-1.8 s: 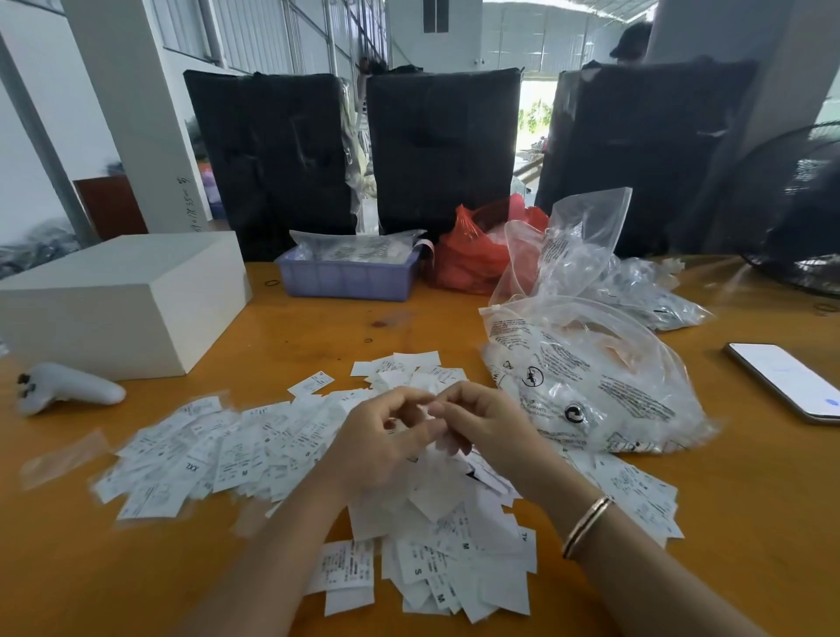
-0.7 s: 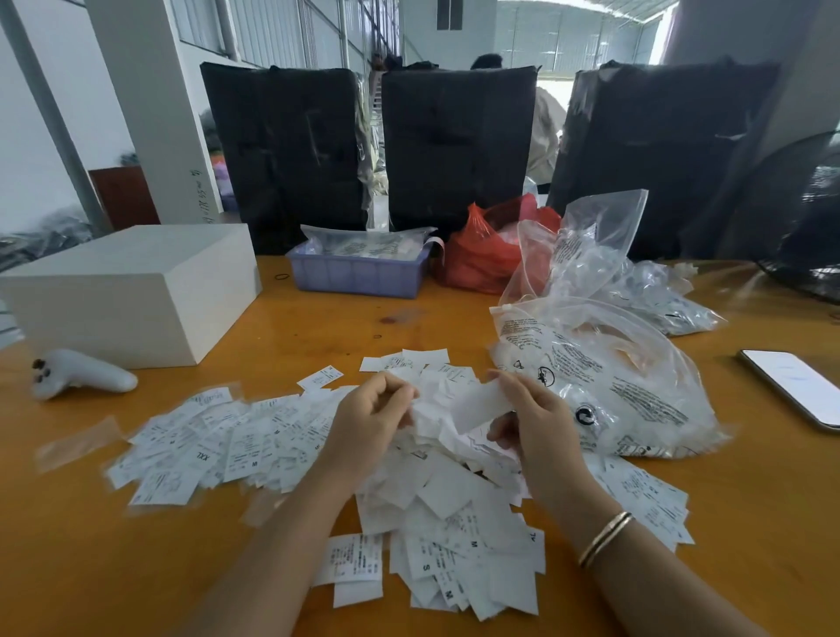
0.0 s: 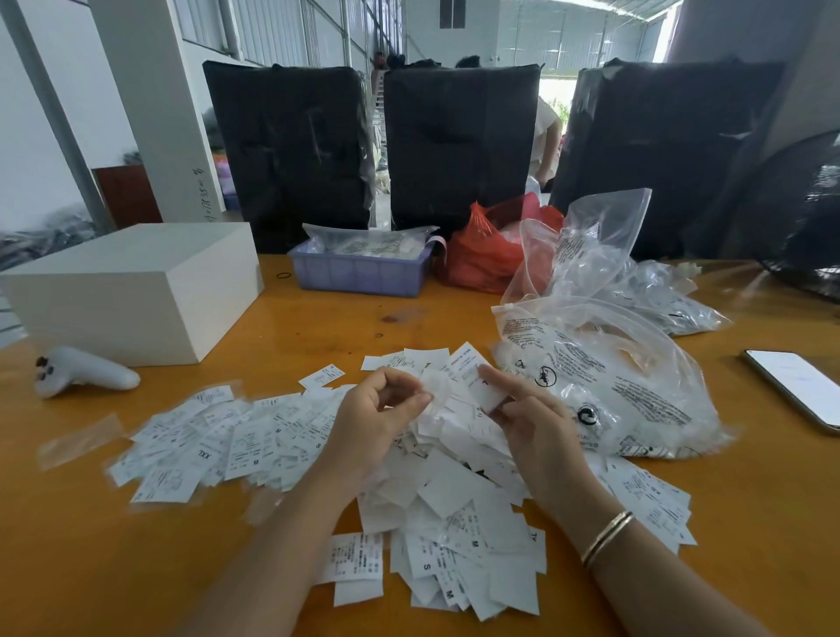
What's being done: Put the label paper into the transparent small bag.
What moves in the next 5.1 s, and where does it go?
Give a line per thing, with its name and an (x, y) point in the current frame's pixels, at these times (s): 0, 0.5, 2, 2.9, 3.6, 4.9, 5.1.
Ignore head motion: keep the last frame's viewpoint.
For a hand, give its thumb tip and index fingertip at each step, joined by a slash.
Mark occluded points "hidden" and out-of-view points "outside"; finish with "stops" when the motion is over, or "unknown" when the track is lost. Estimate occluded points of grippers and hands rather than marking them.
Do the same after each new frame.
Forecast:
small transparent bag: (430, 394) (437, 394) (434, 400) (434, 400) (438, 405) (438, 402) (383, 381)
white printed label: (475, 376) (476, 389) (471, 395) (471, 401) (457, 402) (442, 402) (386, 381)
left hand: (428, 396)/(420, 386) (436, 401)/(429, 384) (429, 394)/(438, 391) (436, 400)/(437, 380) (442, 402)/(442, 384) (424, 396)/(428, 379) (372, 376)/(380, 358)
right hand: (496, 403)/(479, 376) (483, 395)/(490, 373) (482, 395)/(484, 390) (487, 401)/(483, 396) (473, 396)/(483, 371) (463, 406)/(460, 385) (532, 347)/(521, 339)

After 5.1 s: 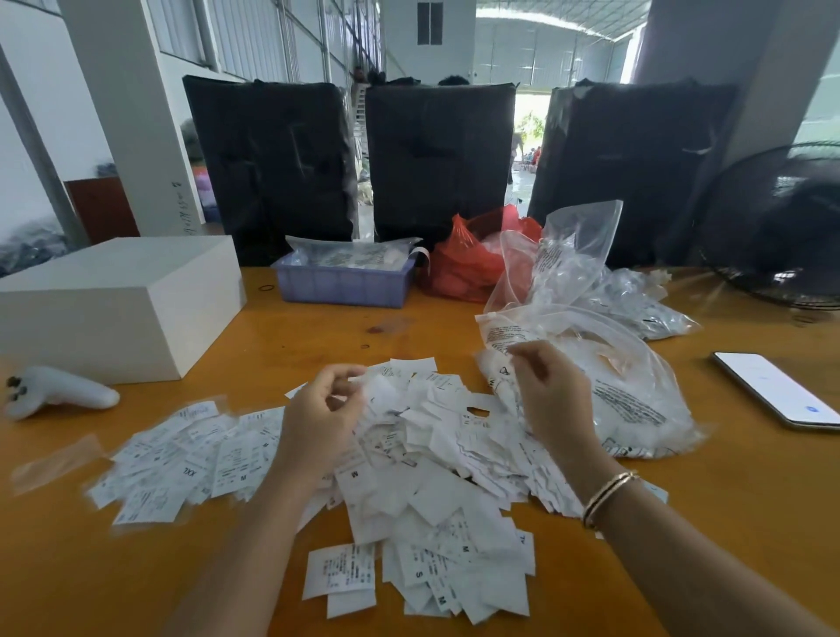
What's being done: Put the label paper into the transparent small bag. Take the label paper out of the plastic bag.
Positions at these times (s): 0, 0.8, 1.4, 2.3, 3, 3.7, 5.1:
small transparent bag: hidden hidden (427, 396) (406, 400) (409, 395) (422, 402) (423, 418)
white printed label: hidden hidden hidden hidden (442, 417) (457, 393) (435, 422)
left hand: (360, 387)/(368, 369) (359, 404)/(357, 392) (419, 399)/(413, 373) (391, 393)/(389, 390) (397, 393)/(391, 395) (414, 407)/(416, 403) (430, 410)/(433, 410)
right hand: (516, 354)/(504, 347) (548, 366)/(552, 377) (438, 397)/(444, 397) (435, 428)/(426, 401) (449, 404)/(437, 380) (464, 390)/(456, 376) (440, 417)/(423, 403)

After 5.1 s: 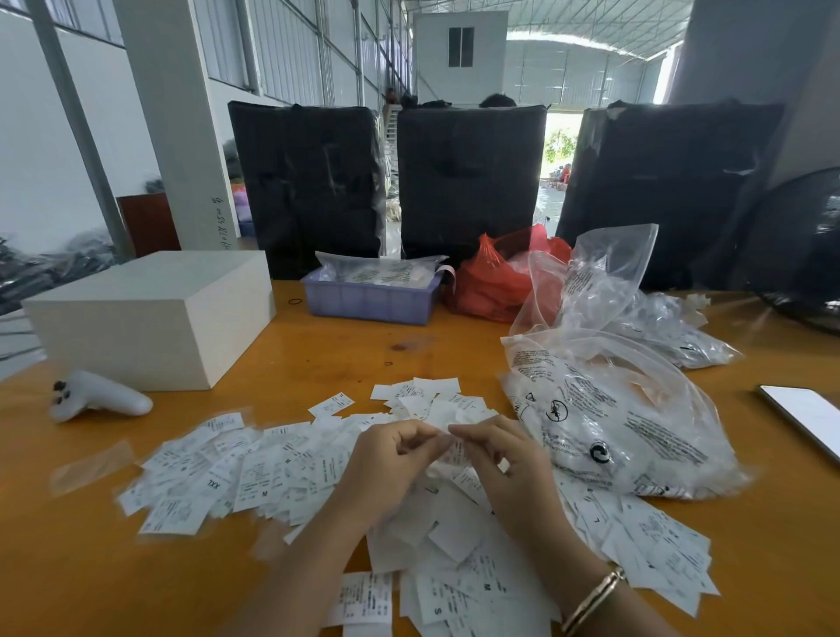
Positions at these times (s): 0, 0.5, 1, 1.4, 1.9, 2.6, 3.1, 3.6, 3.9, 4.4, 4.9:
small transparent bag: (446, 444) (443, 426) (443, 427) (438, 434) (438, 435) (439, 443) (383, 422) (365, 427) hidden hidden hidden
white printed label: (458, 448) (481, 420) (476, 423) (466, 434) (463, 434) (443, 444) (383, 424) (365, 427) hidden hidden hidden
small transparent bag: hidden hidden hidden hidden hidden hidden hidden hidden hidden (462, 420) (450, 439)
left hand: (453, 435)/(457, 436) (442, 428)/(439, 418) (440, 417)/(448, 413) (435, 413)/(448, 429) (437, 415)/(448, 434) (446, 421)/(444, 422) (383, 399)/(381, 399) (377, 412)/(378, 409) (388, 417)/(394, 415) (452, 420)/(460, 402) (443, 436)/(444, 438)
right hand: (464, 443)/(446, 428) (480, 426)/(480, 398) (476, 429)/(475, 401) (468, 442)/(460, 415) (466, 441)/(460, 412) (453, 444)/(446, 439) (566, 378)/(550, 360) (577, 396)/(593, 417) (588, 379)/(588, 400) (476, 424)/(476, 431) (466, 442)/(467, 425)

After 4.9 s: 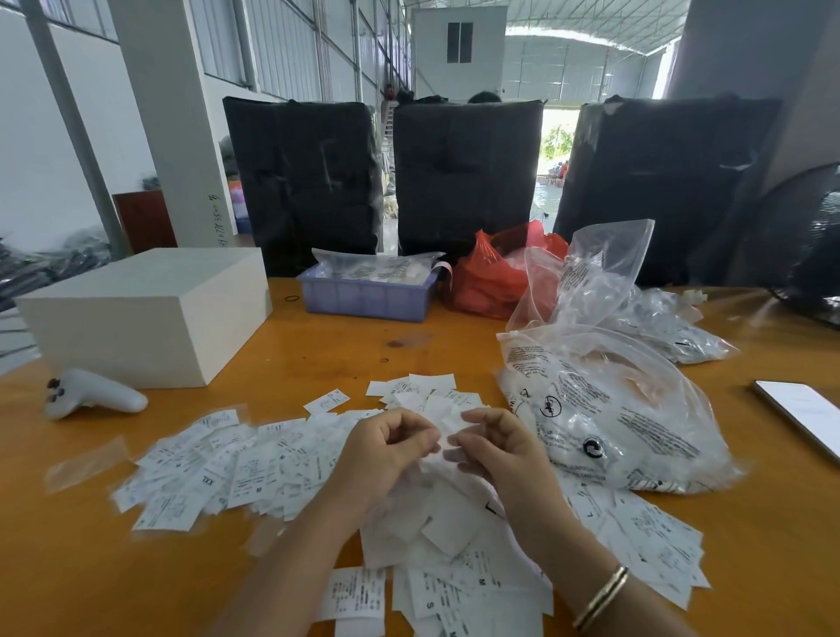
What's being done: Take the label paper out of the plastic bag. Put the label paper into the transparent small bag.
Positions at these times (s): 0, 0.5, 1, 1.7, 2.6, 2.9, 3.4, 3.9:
small transparent bag: (444, 435) (404, 417) (405, 414) (407, 410) (424, 419) (411, 411) (425, 419) (422, 419)
left hand: (437, 431)/(438, 434) (385, 403)/(396, 401) (409, 417)/(406, 394) (402, 402)/(406, 408) (437, 431)/(428, 406) (417, 419)/(415, 402) (440, 439)/(435, 404) (427, 424)/(434, 418)
right hand: (460, 437)/(461, 421) (428, 470)/(444, 453) (439, 448)/(445, 431) (486, 437)/(480, 428) (478, 435)/(458, 411) (482, 444)/(457, 432) (479, 439)/(458, 421) (484, 433)/(465, 417)

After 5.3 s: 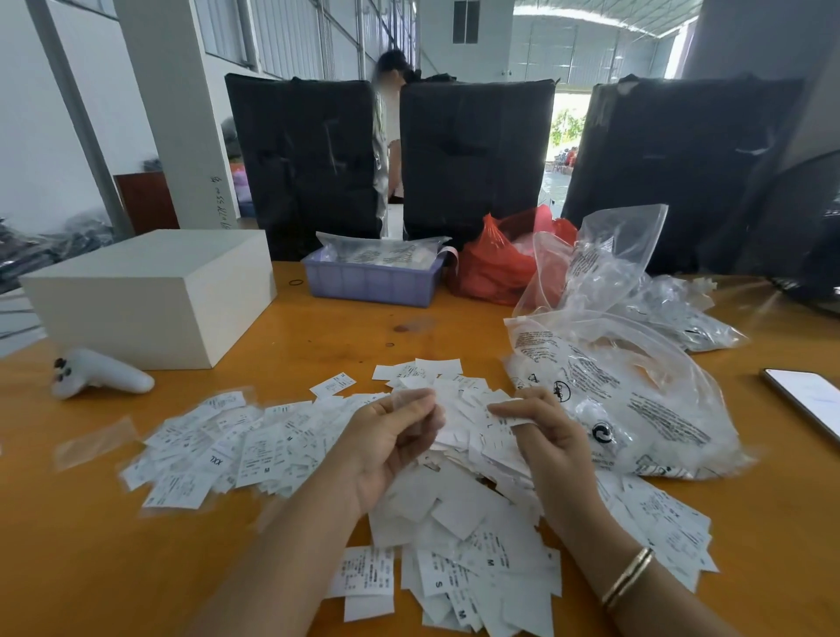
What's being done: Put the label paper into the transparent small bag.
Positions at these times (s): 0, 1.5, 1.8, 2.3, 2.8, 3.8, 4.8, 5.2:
small transparent bag: (423, 395) (423, 393) (429, 399) (440, 399) (448, 403) (450, 410) (449, 411) (454, 423)
white printed label: (507, 412) (512, 406) (486, 418) (492, 408) (485, 407) (499, 399) (484, 413) (482, 422)
left hand: (436, 407)/(439, 398) (435, 397)/(437, 401) (439, 405)/(429, 381) (440, 414)/(442, 384) (448, 416)/(450, 386) (450, 408)/(454, 407) (452, 410)/(458, 422) (458, 421)/(458, 419)
right hand: (509, 426)/(488, 415) (495, 407)/(489, 399) (501, 422)/(480, 401) (493, 409)/(497, 381) (499, 403)/(501, 399) (512, 396)/(516, 389) (495, 410)/(492, 404) (494, 412)/(489, 401)

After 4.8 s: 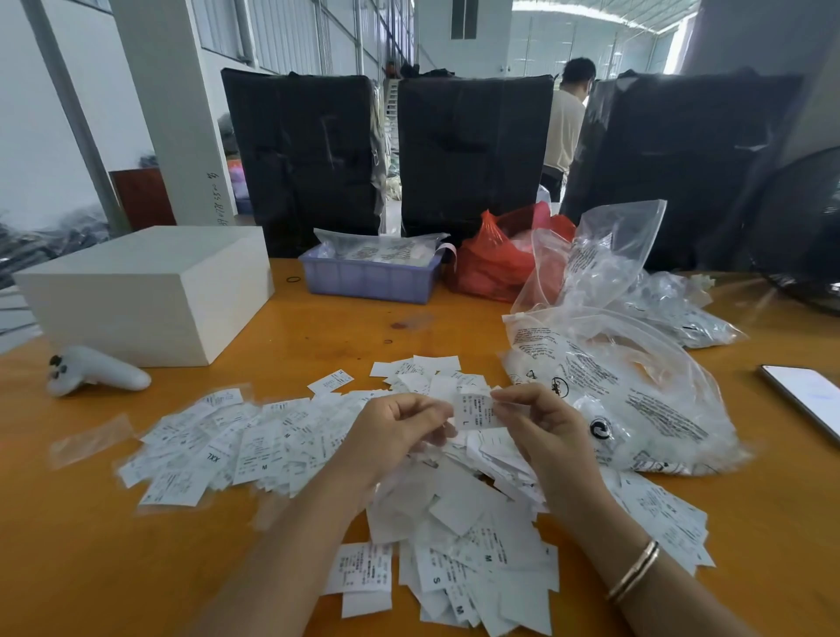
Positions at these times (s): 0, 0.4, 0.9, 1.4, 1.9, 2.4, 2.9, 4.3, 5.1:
small transparent bag: (448, 407) (452, 419) (461, 431) (413, 412) (446, 411) (417, 384) (420, 401) (451, 411) (450, 402)
white printed label: (482, 410) (480, 418) (473, 429) (413, 415) hidden hidden hidden hidden hidden
left hand: (450, 406)/(456, 418) (456, 418)/(456, 416) (464, 426)/(464, 418) (416, 386)/(414, 382) (459, 403)/(454, 393) (417, 390)/(416, 394) (411, 391)/(417, 387) (456, 404)/(460, 399) (456, 406)/(453, 394)
right hand: (493, 406)/(490, 400) (493, 408)/(487, 398) (475, 415)/(460, 390) (495, 404)/(477, 378) (479, 426)/(489, 377) (474, 424)/(458, 414) (456, 421)/(466, 448) (498, 391)/(488, 397) (478, 400)/(483, 404)

